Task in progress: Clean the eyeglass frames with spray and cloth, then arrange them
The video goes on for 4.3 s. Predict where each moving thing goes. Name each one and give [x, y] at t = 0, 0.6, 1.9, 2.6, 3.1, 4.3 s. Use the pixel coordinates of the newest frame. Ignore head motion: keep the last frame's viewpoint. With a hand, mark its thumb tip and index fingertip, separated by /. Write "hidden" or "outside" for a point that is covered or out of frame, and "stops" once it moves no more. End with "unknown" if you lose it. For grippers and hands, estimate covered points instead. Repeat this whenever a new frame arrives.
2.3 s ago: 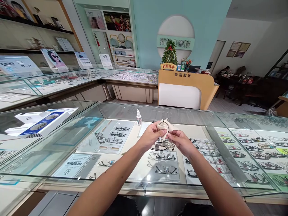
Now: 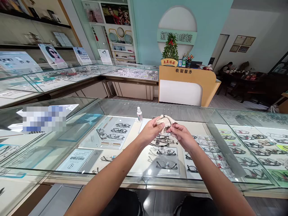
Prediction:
thin round wire-frame eyeglasses: [168, 128] [168, 127] [168, 126] [169, 125] [170, 123] [171, 122]
cream cleaning cloth: [164, 123] [163, 121] hidden [168, 135] [170, 136] [169, 132]
right hand: [169, 127]/[169, 131] [172, 128]/[170, 134] [169, 127]/[168, 130] [170, 126]/[171, 128] [171, 126]/[172, 128] [172, 125]/[172, 127]

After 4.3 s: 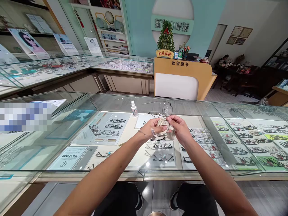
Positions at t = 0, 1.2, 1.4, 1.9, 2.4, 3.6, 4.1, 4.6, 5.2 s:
thin round wire-frame eyeglasses: [166, 116] [169, 123] [165, 126] [165, 126] [163, 127] [163, 127] [163, 129] [162, 129] [165, 117]
cream cleaning cloth: [164, 126] [148, 126] [152, 135] [153, 133] [155, 137] [155, 138] [153, 133] [153, 135] [160, 127]
left hand: [170, 130]/[168, 125] [147, 112]/[149, 120] [154, 122]/[156, 134] [154, 118]/[157, 133] [158, 124]/[159, 137] [161, 124]/[159, 136] [158, 120]/[157, 133] [159, 121]/[157, 134] [165, 122]/[164, 131]
right hand: [168, 119]/[168, 121] [178, 121]/[172, 120] [173, 126]/[164, 125] [172, 125]/[167, 124] [169, 127]/[165, 126] [170, 127]/[165, 126] [171, 128]/[164, 128] [170, 129]/[164, 128] [169, 119]/[167, 122]

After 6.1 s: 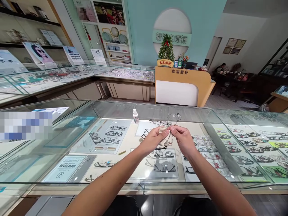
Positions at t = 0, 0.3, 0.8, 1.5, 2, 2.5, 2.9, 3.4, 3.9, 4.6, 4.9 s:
thin round wire-frame eyeglasses: [170, 125] [170, 124] [170, 125] [169, 124] [171, 123] [170, 125] [173, 126] [167, 132] [165, 133] [163, 133] [167, 127]
cream cleaning cloth: [166, 133] [166, 133] [165, 132] [166, 134] [167, 131] [165, 134] [159, 134] [164, 130] [163, 128] [159, 126] [146, 118]
left hand: [171, 130]/[171, 132] [169, 127]/[172, 129] [172, 131]/[169, 132] [173, 133]/[171, 132] [172, 132]/[171, 131] [167, 126]/[167, 137] [159, 124]/[163, 129] [165, 127]/[166, 132] [166, 129]/[166, 130] [162, 122]/[160, 127] [144, 111]/[145, 117]
right hand: [170, 128]/[167, 130] [171, 126]/[167, 128] [170, 129]/[170, 131] [170, 128]/[170, 131] [173, 125]/[171, 127] [172, 130]/[166, 128] [178, 126]/[173, 124] [169, 132]/[169, 135] [166, 133]/[165, 133] [165, 133]/[167, 136] [171, 129]/[171, 130]

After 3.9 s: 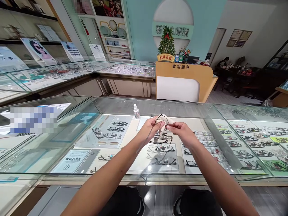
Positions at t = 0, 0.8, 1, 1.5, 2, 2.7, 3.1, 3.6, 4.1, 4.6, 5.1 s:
thin round wire-frame eyeglasses: [165, 128] [163, 128] [167, 121] [176, 116] [182, 111] [182, 111] [183, 110] [178, 113] [166, 122] [169, 119] [173, 117]
cream cleaning cloth: [163, 122] [159, 120] [146, 112] [118, 112] [122, 114] [127, 117] [124, 125] stops
left hand: [166, 123]/[166, 124] [162, 116]/[160, 122] [144, 106]/[145, 112] [112, 107]/[114, 108] unknown
right hand: [165, 128]/[165, 128] [165, 128]/[167, 130] [171, 123]/[171, 125] [179, 116]/[178, 117] [184, 112]/[183, 112] [185, 112]/[182, 111] [185, 111]/[183, 110] [180, 114]/[179, 114] [169, 123]/[169, 124] [171, 121]/[172, 122] [175, 117]/[174, 117]

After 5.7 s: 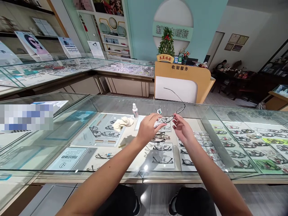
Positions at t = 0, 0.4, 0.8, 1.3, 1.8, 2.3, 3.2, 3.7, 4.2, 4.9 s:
thin round wire-frame eyeglasses: [173, 113] [167, 110] [168, 110] [167, 119] [199, 105] hidden hidden hidden hidden [196, 110]
left hand: [166, 124]/[163, 118] [160, 121]/[160, 116] [164, 127]/[165, 122] [160, 122]/[158, 116] [158, 98]/[158, 93] unknown
right hand: [176, 115]/[174, 115] [186, 112]/[183, 109] [184, 111]/[178, 107] [186, 116]/[179, 115] [257, 112]/[233, 104] unknown

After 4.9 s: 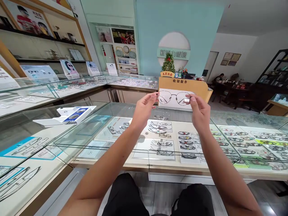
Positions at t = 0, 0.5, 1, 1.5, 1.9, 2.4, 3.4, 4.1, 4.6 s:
thin round wire-frame eyeglasses: [174, 97] [166, 107] [165, 110] [165, 111] [164, 112] [164, 112] [164, 113] [165, 118] [164, 119]
left hand: [156, 93]/[159, 95] [158, 105]/[159, 107] [156, 107]/[157, 109] [157, 108]/[158, 108] [156, 107]/[158, 109] [157, 107]/[158, 110] [158, 109]/[159, 110] [162, 112]/[162, 114] [162, 113]/[163, 115]
right hand: [192, 98]/[186, 97] [176, 107]/[173, 106] [174, 110]/[171, 110] [173, 111]/[171, 109] [172, 111]/[170, 111] [171, 112]/[170, 113] [171, 112]/[171, 113] [168, 115]/[167, 117] [167, 120]/[165, 121]

